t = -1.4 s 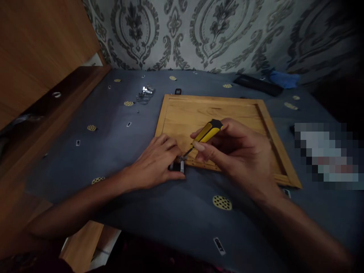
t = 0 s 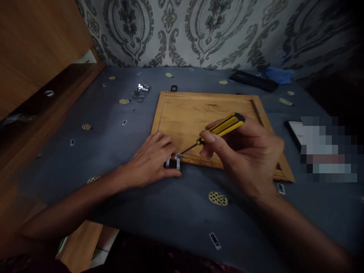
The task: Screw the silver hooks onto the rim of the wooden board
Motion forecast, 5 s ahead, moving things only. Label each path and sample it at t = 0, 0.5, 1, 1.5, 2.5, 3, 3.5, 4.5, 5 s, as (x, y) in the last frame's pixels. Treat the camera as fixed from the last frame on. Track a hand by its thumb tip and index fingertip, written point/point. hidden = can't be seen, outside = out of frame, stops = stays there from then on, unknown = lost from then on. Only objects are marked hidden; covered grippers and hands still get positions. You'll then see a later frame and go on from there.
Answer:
yellow and black screwdriver: (215, 132) (209, 135) (207, 137) (222, 127) (220, 133) (213, 136) (206, 138) (218, 123) (213, 130)
right hand: (195, 135)/(206, 132) (190, 141)/(199, 134) (191, 145)/(199, 137) (206, 129)/(211, 126) (194, 140)/(210, 139) (192, 145)/(208, 142) (196, 148)/(198, 141) (198, 129)/(215, 137) (196, 135)/(215, 142)

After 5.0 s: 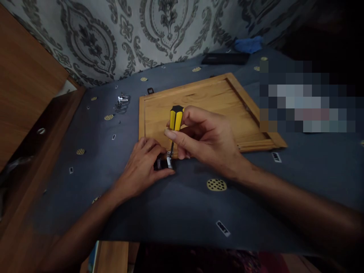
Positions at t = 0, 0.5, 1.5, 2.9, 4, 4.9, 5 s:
yellow and black screwdriver: (174, 127) (173, 129) (168, 130) (141, 132) (147, 127) stops
left hand: (175, 170)/(167, 156) (175, 170)/(166, 156) (175, 169)/(166, 156) (173, 167)/(168, 148) stops
right hand: (159, 137)/(181, 136) (161, 139)/(169, 138) (160, 141)/(169, 143) (134, 136)/(138, 141) (134, 137)/(151, 129) (140, 134)/(151, 129) (140, 136)/(152, 130)

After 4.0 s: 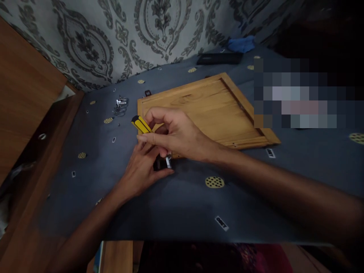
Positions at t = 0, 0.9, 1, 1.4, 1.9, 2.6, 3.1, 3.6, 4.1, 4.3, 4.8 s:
yellow and black screwdriver: (146, 130) (149, 129) (148, 130) (149, 130) (154, 125) (171, 125) (173, 125) (168, 130) (155, 130) stops
right hand: (133, 140)/(149, 132) (139, 138)/(150, 132) (139, 139)/(150, 133) (141, 137)/(148, 141) (140, 130)/(163, 127) (157, 128)/(175, 130) (159, 130)/(179, 130) (156, 137)/(175, 137) (143, 139)/(161, 137) (144, 137)/(163, 136) (140, 137)/(164, 133)

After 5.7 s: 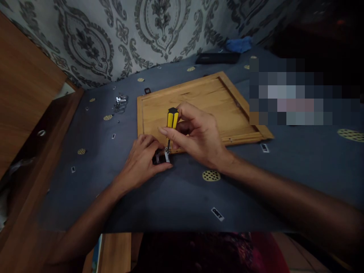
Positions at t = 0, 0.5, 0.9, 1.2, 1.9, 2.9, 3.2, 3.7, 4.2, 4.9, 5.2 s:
yellow and black screwdriver: (171, 125) (168, 128) (170, 133) (172, 132) (165, 134) (165, 133) (159, 127) stops
left hand: (171, 164)/(164, 150) (170, 152)/(162, 137) (175, 118)/(179, 120) (177, 121)/(178, 126) (170, 119)/(170, 124) (171, 121)/(169, 123) (160, 121)/(163, 112) stops
right hand: (156, 131)/(179, 131) (157, 135)/(177, 137) (158, 136)/(169, 138) (159, 137)/(172, 138) (166, 162)/(169, 162) (182, 155)/(174, 152) stops

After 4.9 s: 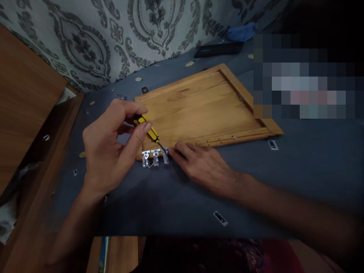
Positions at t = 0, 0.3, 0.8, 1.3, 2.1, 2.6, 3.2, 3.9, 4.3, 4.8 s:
left hand: (148, 123)/(150, 113) (147, 122)/(150, 112) (150, 125)/(153, 114) (155, 121)/(154, 109) (147, 121)/(143, 105) (155, 122)/(146, 100) (161, 123)/(153, 101) (159, 128)/(152, 104) (161, 126)/(152, 101) (162, 126)/(152, 100)

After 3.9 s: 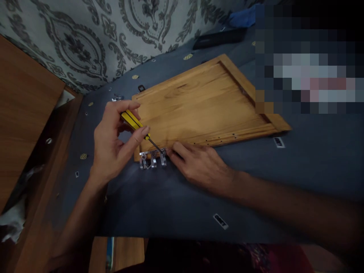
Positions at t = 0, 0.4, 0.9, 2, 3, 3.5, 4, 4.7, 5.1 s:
yellow and black screwdriver: (140, 129) (136, 128) (136, 130) (140, 133) (145, 135) (142, 136) (141, 137) (137, 133) (138, 133)
left hand: (151, 130)/(142, 105) (153, 129)/(142, 103) (152, 129)/(140, 103) (154, 134)/(145, 110) (154, 135)/(155, 121) (156, 135)/(146, 120) (148, 140)/(148, 112) (145, 131)/(142, 104) (148, 132)/(144, 107)

